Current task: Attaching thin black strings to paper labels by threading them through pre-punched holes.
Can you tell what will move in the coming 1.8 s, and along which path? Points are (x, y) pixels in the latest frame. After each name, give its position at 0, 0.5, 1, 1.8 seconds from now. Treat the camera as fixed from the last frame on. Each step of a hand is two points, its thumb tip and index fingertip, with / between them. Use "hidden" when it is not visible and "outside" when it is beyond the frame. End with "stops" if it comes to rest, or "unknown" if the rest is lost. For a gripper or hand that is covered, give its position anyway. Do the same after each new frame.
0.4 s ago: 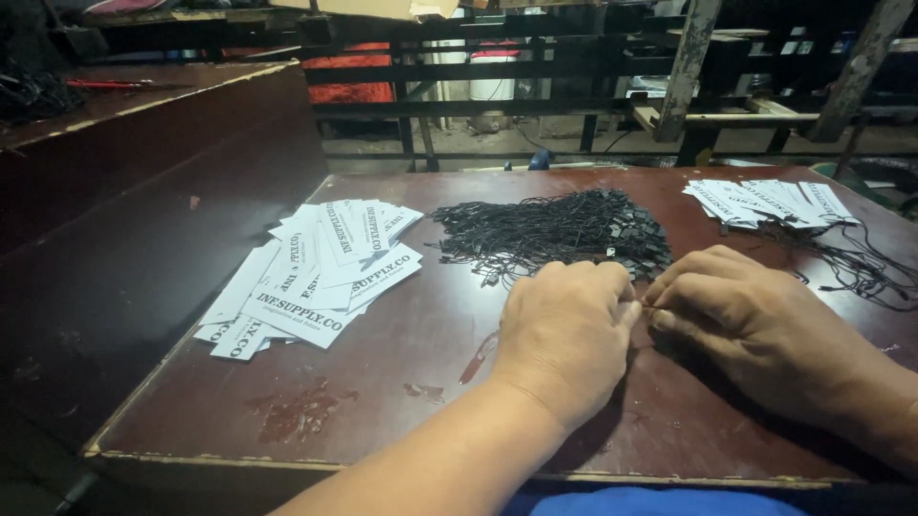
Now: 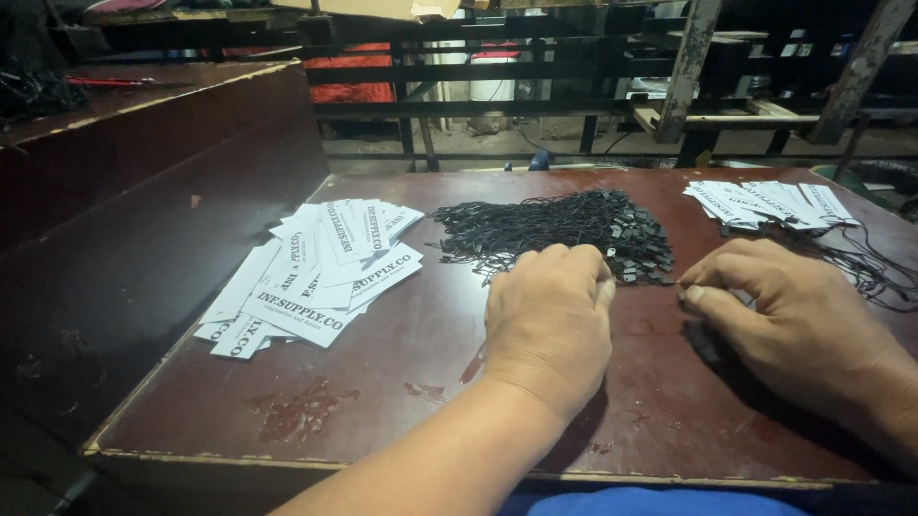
thin black string: (648, 284) (645, 276) (644, 276) (603, 283)
left hand: (602, 282)/(601, 292) (569, 266)/(572, 285) (573, 256)/(561, 296) (595, 277)/(587, 309)
right hand: (692, 294)/(684, 305) (711, 287)/(698, 307) (711, 289)/(698, 315) (602, 316)/(605, 273)

